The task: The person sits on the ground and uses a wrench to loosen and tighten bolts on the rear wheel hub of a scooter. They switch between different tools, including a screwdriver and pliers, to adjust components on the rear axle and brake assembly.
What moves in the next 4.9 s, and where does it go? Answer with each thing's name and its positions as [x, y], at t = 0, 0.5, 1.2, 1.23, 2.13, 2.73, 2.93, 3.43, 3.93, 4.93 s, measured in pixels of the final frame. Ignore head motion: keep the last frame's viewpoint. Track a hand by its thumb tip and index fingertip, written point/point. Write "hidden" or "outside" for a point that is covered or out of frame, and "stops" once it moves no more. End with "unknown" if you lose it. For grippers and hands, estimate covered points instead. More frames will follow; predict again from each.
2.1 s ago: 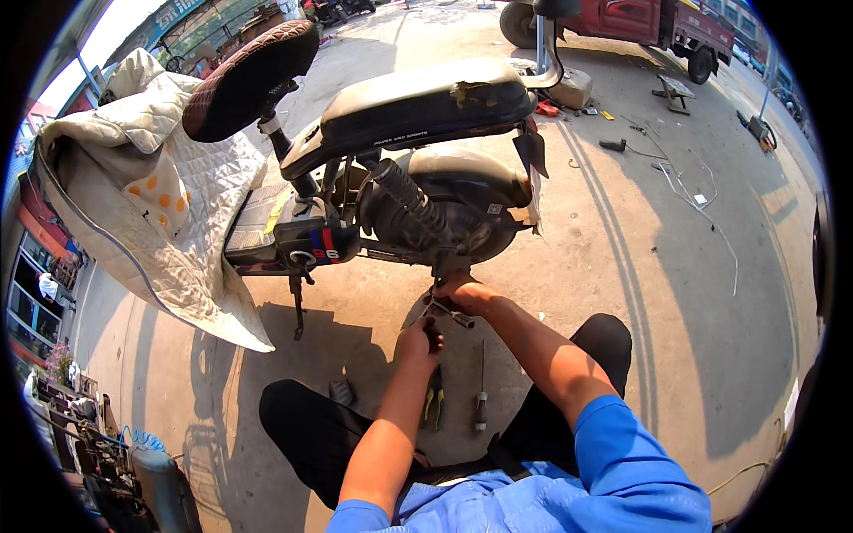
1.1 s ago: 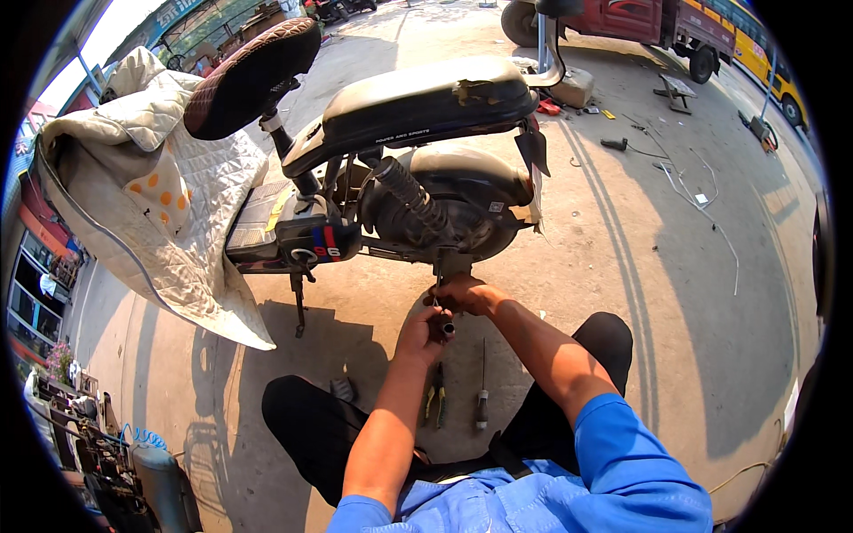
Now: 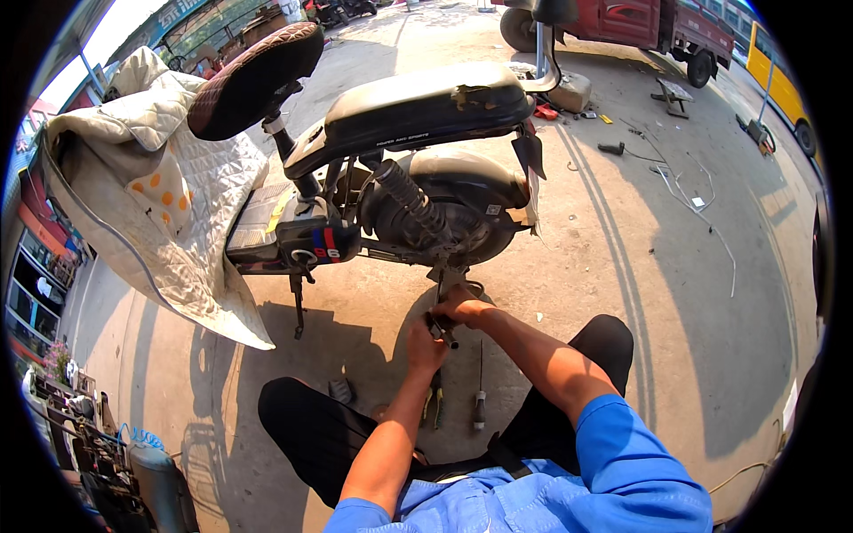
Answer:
Y-shaped metal socket wrench: [437, 320] [442, 331] [445, 334] [444, 335] [403, 322] [396, 308] [395, 307] [397, 306] stops
left hand: [449, 330]/[431, 317] [455, 337]/[440, 327] [440, 329]/[453, 335] [438, 330]/[452, 335] [386, 308]/[401, 317] [382, 297]/[396, 299] [380, 295]/[395, 296] [386, 294]/[397, 296] [389, 290]/[402, 297] [391, 291]/[405, 297]
right hand: [432, 312]/[443, 311] [440, 322]/[447, 325] [446, 325]/[456, 334] [446, 326]/[456, 333] [413, 324]/[419, 347] [410, 318]/[415, 333] [408, 314]/[413, 330] stops

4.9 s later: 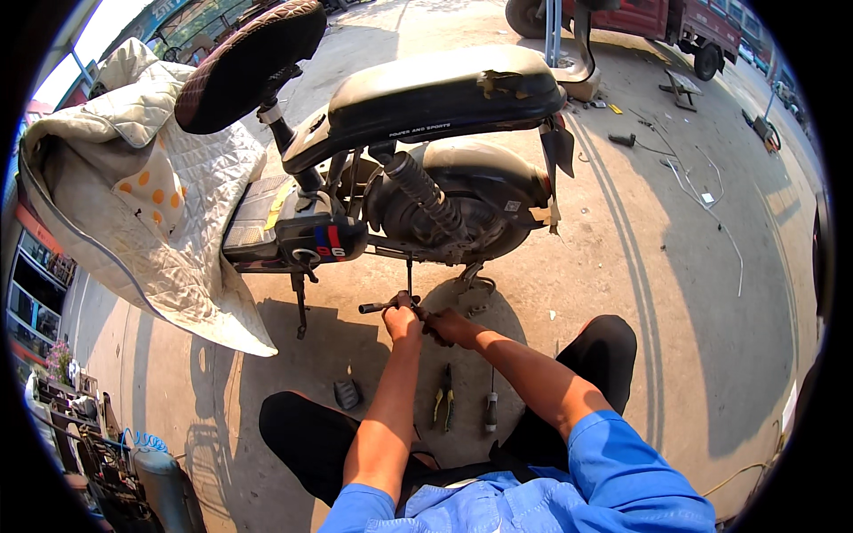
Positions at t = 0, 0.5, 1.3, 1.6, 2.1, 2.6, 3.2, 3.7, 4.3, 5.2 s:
left hand: [399, 291]/[414, 297] [400, 296]/[407, 296] [382, 297]/[400, 295] [383, 299]/[405, 302] [412, 303]/[399, 299] [413, 293]/[400, 299] [408, 292]/[400, 302] [418, 286]/[425, 304] [406, 292]/[412, 306] [398, 296]/[395, 317]
right hand: [420, 311]/[428, 333] [424, 314]/[432, 331] [417, 321]/[427, 337] [417, 317]/[424, 330] [414, 316]/[420, 326] [417, 324]/[424, 335] [418, 324]/[422, 331] [418, 325]/[423, 327] [389, 326]/[392, 323] [381, 326]/[390, 327]

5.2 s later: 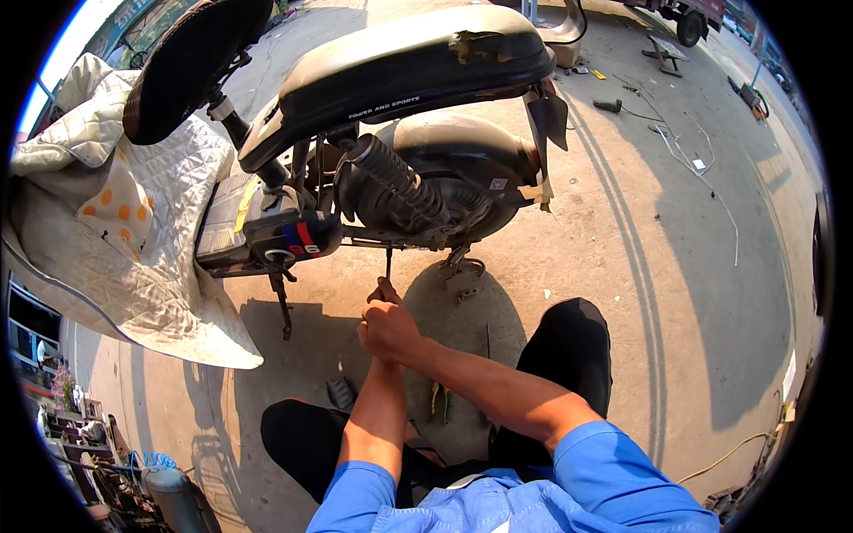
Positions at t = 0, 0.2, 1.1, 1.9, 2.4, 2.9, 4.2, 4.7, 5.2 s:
left hand: [380, 290]/[379, 312] [383, 290]/[383, 313] [386, 288]/[384, 313] [383, 280]/[375, 309] [385, 282]/[385, 303] [376, 290]/[393, 289] [376, 298]/[376, 305] [395, 277]/[392, 278] [376, 282]/[392, 275]
right hand: [366, 323]/[375, 324] [366, 325]/[374, 325] [369, 318]/[391, 325] [344, 313]/[346, 305] [351, 327]/[351, 312] [368, 310]/[377, 297] [414, 307]/[423, 312] [406, 315]/[411, 316] [395, 316]/[414, 301]

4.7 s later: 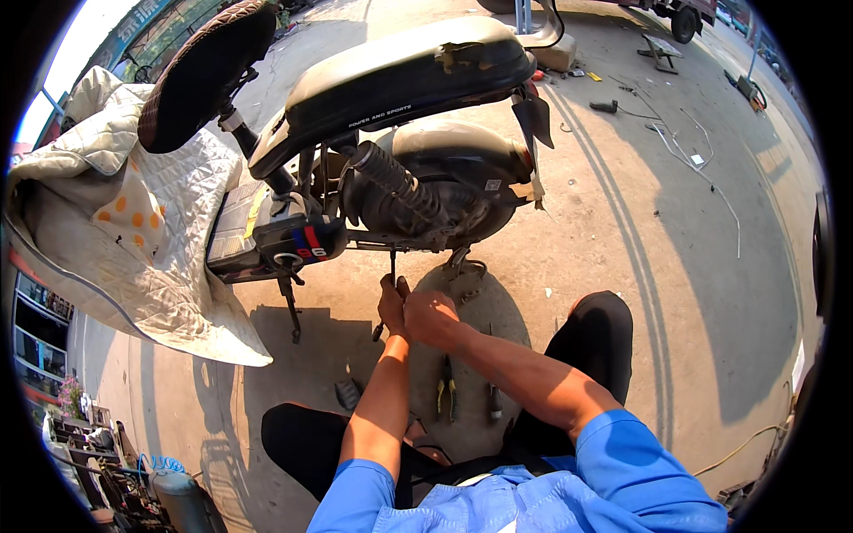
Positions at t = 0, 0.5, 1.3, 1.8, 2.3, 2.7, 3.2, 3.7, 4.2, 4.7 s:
left hand: [399, 279]/[396, 280] [381, 285]/[396, 278] [386, 309]/[373, 303] [392, 288]/[390, 295] [386, 280]/[391, 286] [385, 284]/[415, 285] [387, 297]/[383, 300] [378, 288]/[396, 292] [379, 292]/[394, 297] [398, 299]/[397, 304]
right hand: [409, 314]/[414, 314] [399, 314]/[417, 300] [418, 317]/[420, 315] [390, 318]/[393, 301] [426, 314]/[434, 298] [420, 311]/[421, 303] [395, 306]/[399, 303] [406, 320]/[410, 311] [396, 311]/[407, 310] [381, 320]/[398, 323]

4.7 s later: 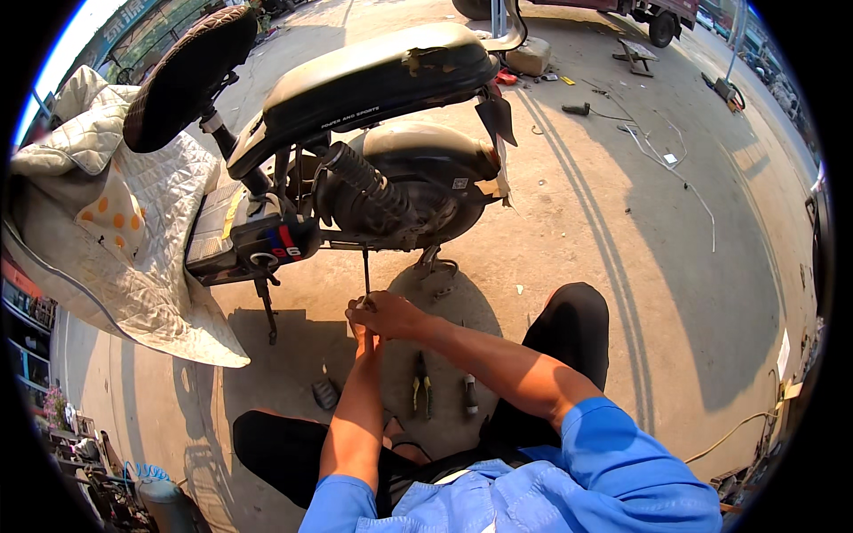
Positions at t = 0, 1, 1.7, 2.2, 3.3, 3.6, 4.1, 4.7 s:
left hand: [375, 296]/[375, 301] [366, 294]/[371, 299] [358, 299]/[360, 302] [364, 289]/[382, 298] [362, 290]/[378, 301] [359, 292]/[378, 296] [371, 296]/[374, 303] [363, 295]/[368, 303]
right hand: [358, 313]/[375, 317] [359, 309]/[377, 314] [380, 308]/[390, 309] [391, 309]/[406, 308] [389, 311]/[405, 302] [380, 312]/[390, 317] [358, 305]/[368, 320] [382, 311]/[394, 312]

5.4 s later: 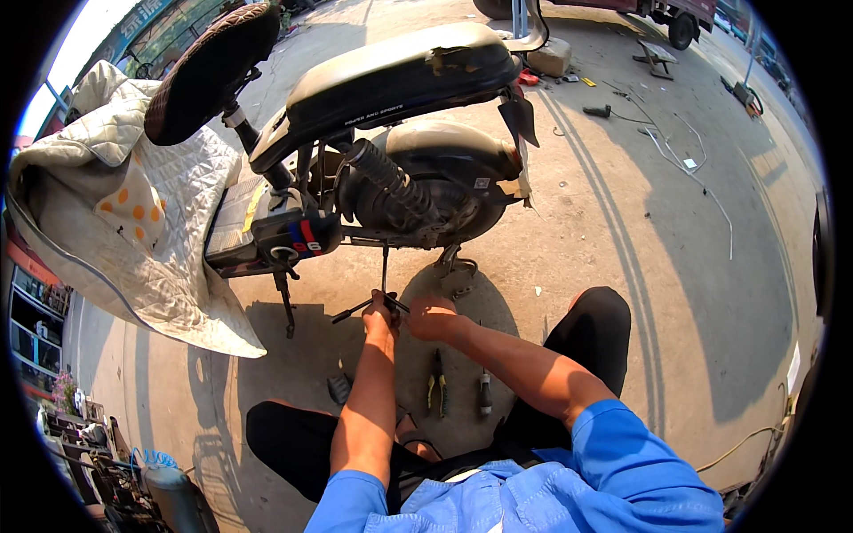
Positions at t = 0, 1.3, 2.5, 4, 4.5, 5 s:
left hand: [375, 289]/[394, 296] [383, 293]/[394, 302] [391, 300]/[391, 299] [387, 291]/[401, 301] [400, 297]/[393, 300] [377, 289]/[395, 293]
right hand: [402, 321]/[416, 317] [399, 309]/[409, 310] [388, 305]/[396, 316] [402, 315]/[410, 312] [382, 301]/[387, 313] [407, 316]/[416, 314]

